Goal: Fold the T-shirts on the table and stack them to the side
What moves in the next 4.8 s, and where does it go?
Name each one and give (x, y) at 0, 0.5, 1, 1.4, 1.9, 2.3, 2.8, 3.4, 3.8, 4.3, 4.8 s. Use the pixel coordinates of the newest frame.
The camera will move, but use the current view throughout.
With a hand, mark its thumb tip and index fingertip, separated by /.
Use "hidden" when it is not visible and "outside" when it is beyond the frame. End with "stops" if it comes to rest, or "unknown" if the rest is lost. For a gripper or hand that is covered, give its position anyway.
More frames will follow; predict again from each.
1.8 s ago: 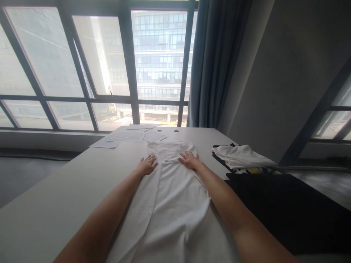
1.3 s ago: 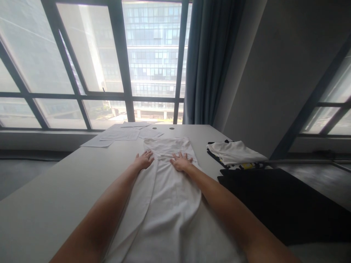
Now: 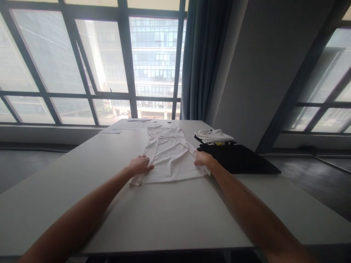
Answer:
left hand: (154, 166)/(149, 163) (143, 171)/(144, 171) (158, 160)/(157, 161) (167, 181)/(165, 174) (161, 181)/(160, 182) (163, 178)/(164, 167) (157, 168)/(155, 157) (146, 164)/(147, 165) (148, 159)/(149, 157) (150, 167)/(154, 161) (152, 169)/(154, 170)
right hand: (198, 165)/(195, 154) (209, 168)/(204, 164) (208, 162)/(207, 162) (195, 153)/(194, 156) (182, 162)/(181, 163) (181, 176)/(185, 161) (182, 163)/(185, 156) (183, 164)/(185, 157) (183, 163)/(185, 157) (188, 160)/(185, 157) (196, 169)/(190, 164)

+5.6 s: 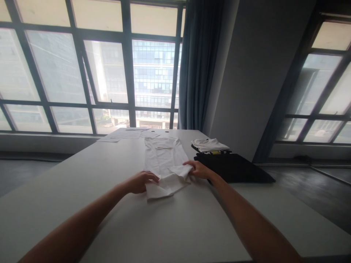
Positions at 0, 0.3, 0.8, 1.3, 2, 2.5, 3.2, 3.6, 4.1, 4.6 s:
left hand: (154, 186)/(159, 184) (154, 180)/(150, 185) (146, 147)/(146, 150) (149, 152)/(145, 150) (146, 170)/(145, 166) (144, 169)/(143, 167) (141, 176)/(143, 174) (151, 178)/(151, 169) (162, 165)/(160, 159) (154, 161)/(148, 156)
right hand: (186, 173)/(183, 167) (189, 168)/(188, 172) (189, 146)/(189, 148) (184, 153)/(187, 150) (189, 170)/(189, 163) (190, 165)/(189, 159) (196, 178)/(192, 169) (178, 172)/(179, 165) (165, 163)/(168, 157) unknown

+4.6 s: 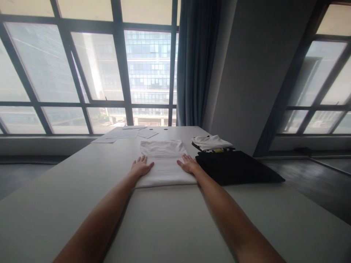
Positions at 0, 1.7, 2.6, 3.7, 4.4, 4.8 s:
left hand: (153, 163)/(147, 157) (132, 158)/(136, 155) (161, 164)/(160, 160) (142, 157)/(139, 157) (150, 157)/(148, 157) (142, 154)/(141, 153)

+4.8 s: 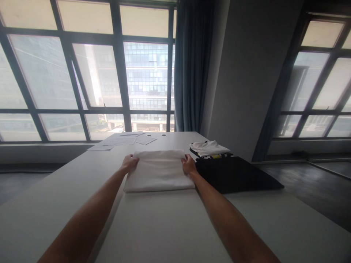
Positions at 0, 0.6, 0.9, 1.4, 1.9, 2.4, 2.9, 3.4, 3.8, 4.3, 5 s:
white T-shirt: (160, 172) (158, 176) stops
left hand: (139, 160)/(138, 160) (139, 163)/(139, 163) (137, 168)/(138, 168) (136, 169)/(139, 171) (141, 167)/(142, 163) (141, 168)/(143, 164) (146, 162)/(150, 162) unknown
right hand: (183, 160)/(182, 157) (175, 158)/(174, 168) (175, 160)/(176, 167) (179, 164)/(180, 165) (180, 168)/(182, 168) (182, 165)/(182, 167) (183, 166)/(183, 167) (178, 165)/(178, 164) (176, 166)/(176, 162) (170, 166)/(171, 162) (167, 166)/(168, 164)

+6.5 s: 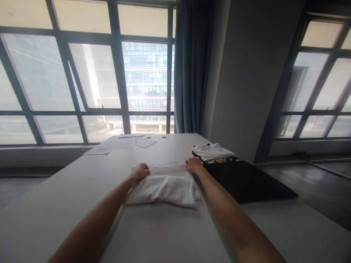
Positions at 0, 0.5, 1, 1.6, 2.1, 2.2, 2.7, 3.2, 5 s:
white T-shirt: (163, 185) (161, 185) (160, 188) (161, 183) (161, 183) (161, 182) (163, 182) (162, 181) (206, 168)
left hand: (149, 173)/(148, 171) (132, 189)/(139, 184) (126, 201)/(138, 188) (139, 167)/(136, 166) (154, 175)/(152, 170) (152, 175)/(147, 169) (148, 173)/(140, 168) (147, 179)/(142, 172) (147, 188)/(146, 183)
right hand: (187, 167)/(186, 166) (194, 181)/(184, 178) (194, 192)/(183, 180) (185, 160)/(186, 164) (165, 173)/(168, 167) (169, 173)/(173, 167) (179, 170)/(185, 165) (182, 172)/(189, 169) (222, 143)/(221, 137)

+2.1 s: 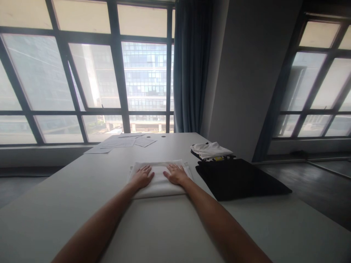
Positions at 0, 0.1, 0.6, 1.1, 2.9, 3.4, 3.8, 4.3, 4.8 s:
white T-shirt: (160, 179) (160, 178) (161, 178) (161, 177) (204, 164) (220, 167) (229, 169) (235, 170) (234, 170)
left hand: (153, 172)/(151, 167) (151, 173)/(146, 167) (147, 170)/(140, 165) (146, 176)/(141, 170) (146, 184)/(146, 180) stops
right hand: (164, 171)/(167, 165) (167, 170)/(171, 165) (178, 168)/(184, 163) (181, 169)/(187, 167) (219, 141)/(218, 135) unknown

